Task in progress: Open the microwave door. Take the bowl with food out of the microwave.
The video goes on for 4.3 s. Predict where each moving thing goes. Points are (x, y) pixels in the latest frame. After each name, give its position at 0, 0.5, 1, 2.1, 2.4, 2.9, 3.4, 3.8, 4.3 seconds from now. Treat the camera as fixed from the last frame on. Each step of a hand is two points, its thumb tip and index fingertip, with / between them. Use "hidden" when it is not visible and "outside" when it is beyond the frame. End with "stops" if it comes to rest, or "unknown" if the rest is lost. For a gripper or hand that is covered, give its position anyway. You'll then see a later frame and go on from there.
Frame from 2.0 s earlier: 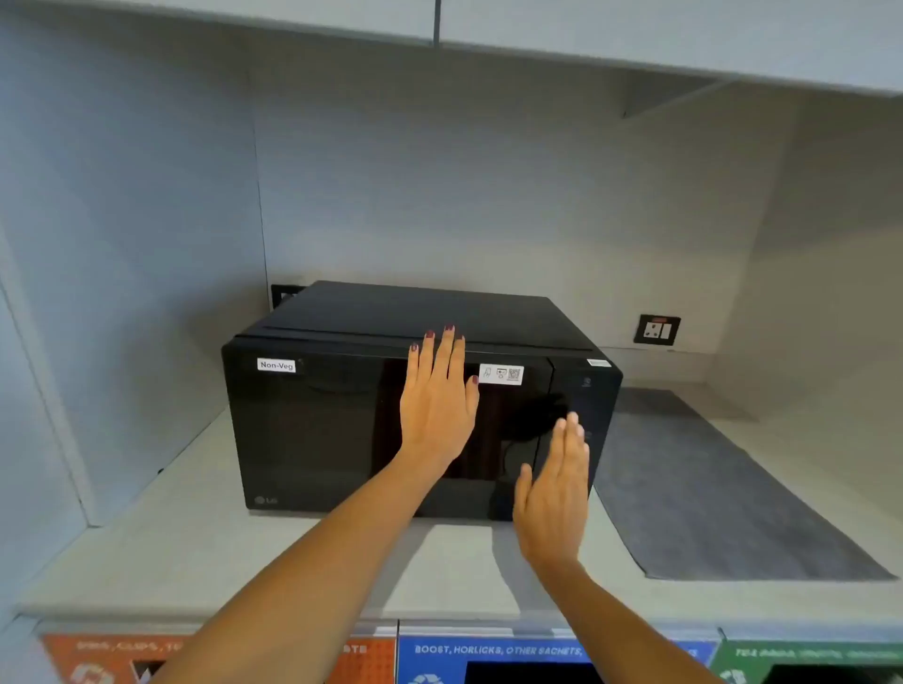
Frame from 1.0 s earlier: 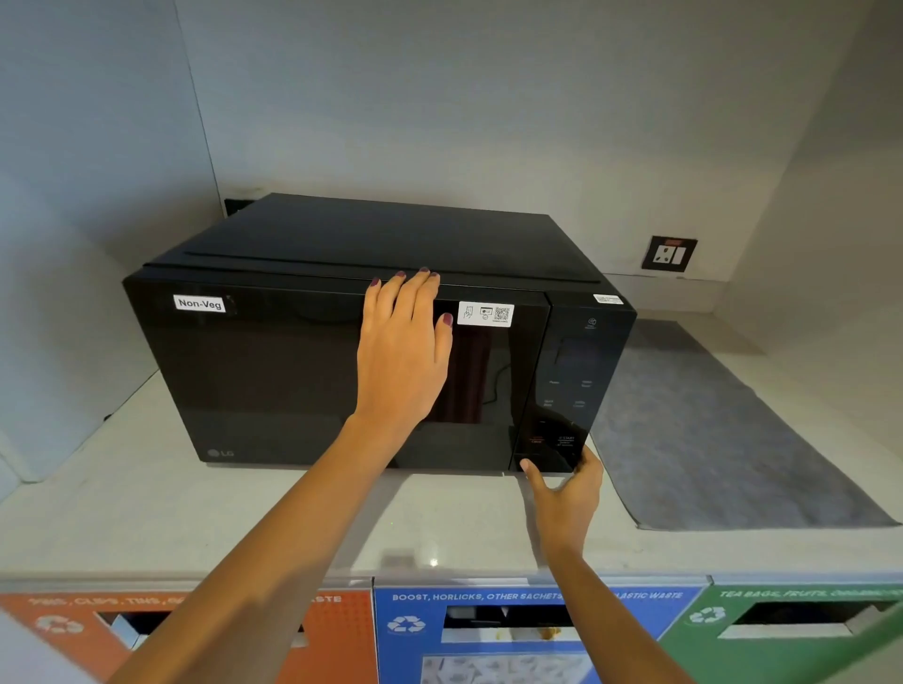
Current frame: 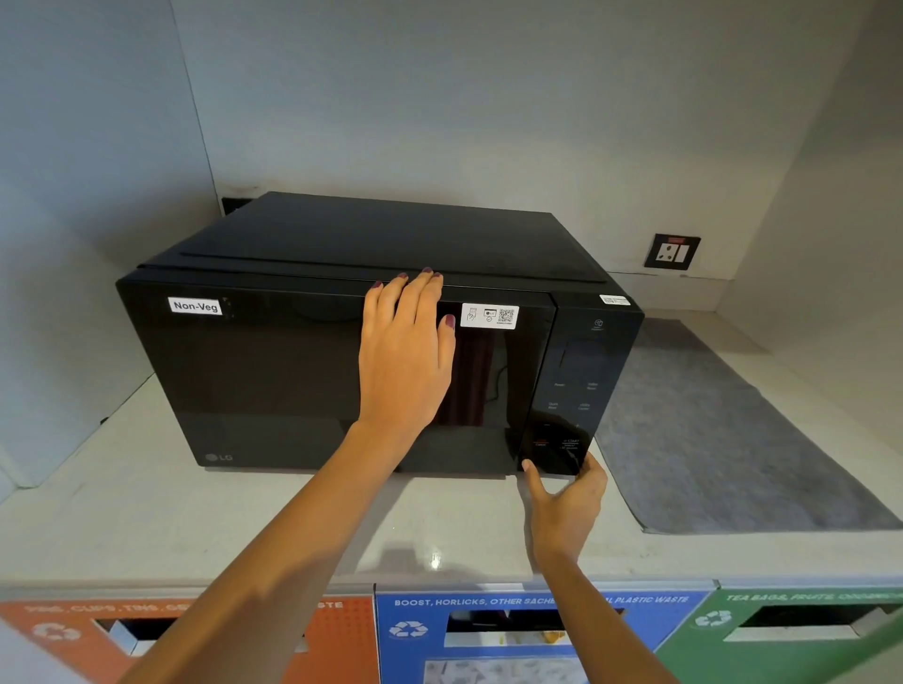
black microwave door: (339, 381) (341, 404) (340, 434) (114, 551) (92, 541) (74, 536) (29, 560) (7, 561) (7, 561)
left hand: (446, 313)/(432, 280) (440, 331)/(432, 300) (402, 364)/(416, 337) outside outside outside outside (291, 459)/(265, 413) (347, 380)/(331, 348)
right hand: (528, 457)/(578, 451) (529, 456)/(576, 451) (534, 392)/(522, 377) outside outside outside (126, 449)/(128, 387) (365, 399)/(369, 376) (387, 374)/(408, 336)

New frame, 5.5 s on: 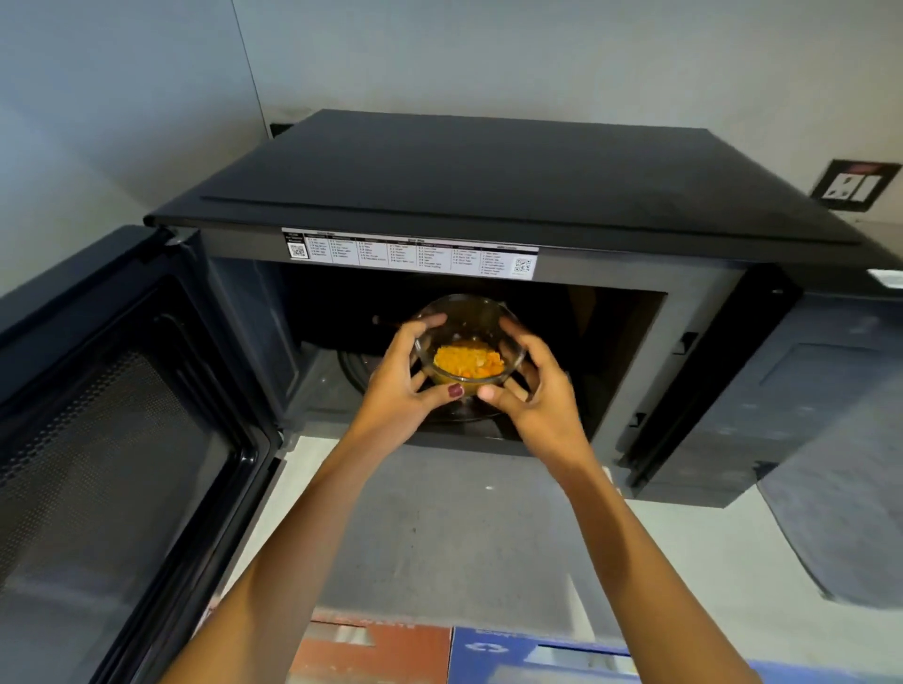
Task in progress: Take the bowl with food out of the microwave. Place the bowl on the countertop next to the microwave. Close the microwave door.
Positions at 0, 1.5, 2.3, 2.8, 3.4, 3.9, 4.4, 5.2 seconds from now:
black microwave door: (106, 487) (106, 487) (106, 487) (106, 487) (106, 487) (106, 487) (106, 487) (219, 492)
glass bowl with orange food: (468, 346) outside outside outside outside stops
left hand: (462, 391)/(448, 320) outside (902, 435)/(884, 371) outside outside (688, 436)/(763, 327) outside unknown
right hand: (477, 392)/(500, 329) outside outside outside outside (829, 461)/outside (37, 598)/outside outside

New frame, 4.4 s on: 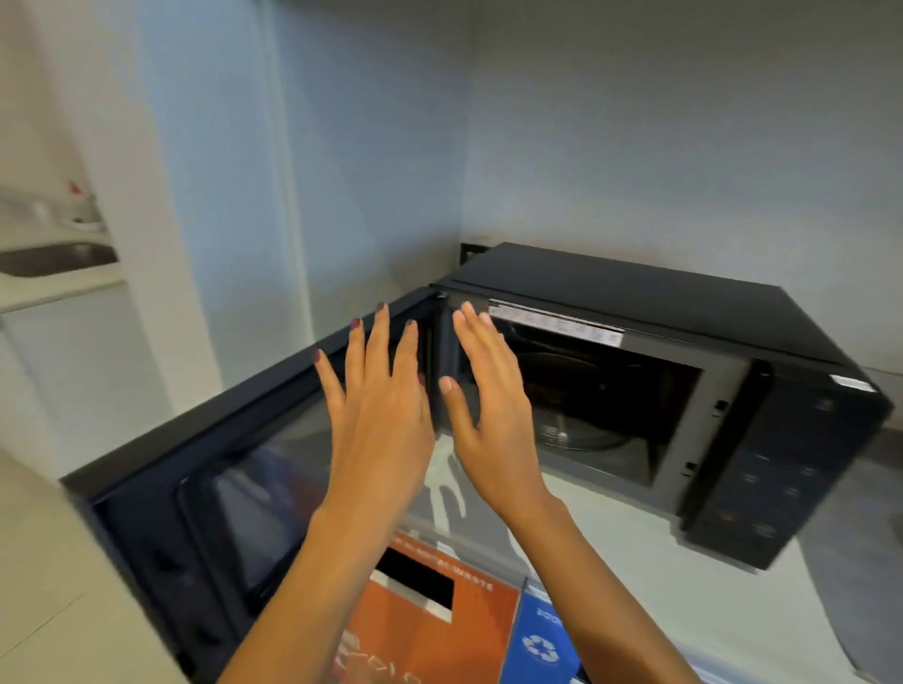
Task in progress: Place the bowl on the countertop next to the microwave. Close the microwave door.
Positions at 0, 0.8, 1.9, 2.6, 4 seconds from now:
black microwave door: (289, 479) (327, 476) (538, 435) (547, 397) (552, 396)
left hand: (411, 368)/(404, 305) (279, 405)/(351, 350) (593, 378)/(610, 348) (619, 355)/(621, 318) (619, 351)/(618, 324)
right hand: (447, 373)/(464, 315) (351, 375)/(336, 356) (670, 412)/(651, 360) (681, 374)/(697, 337) (681, 373)/(702, 346)

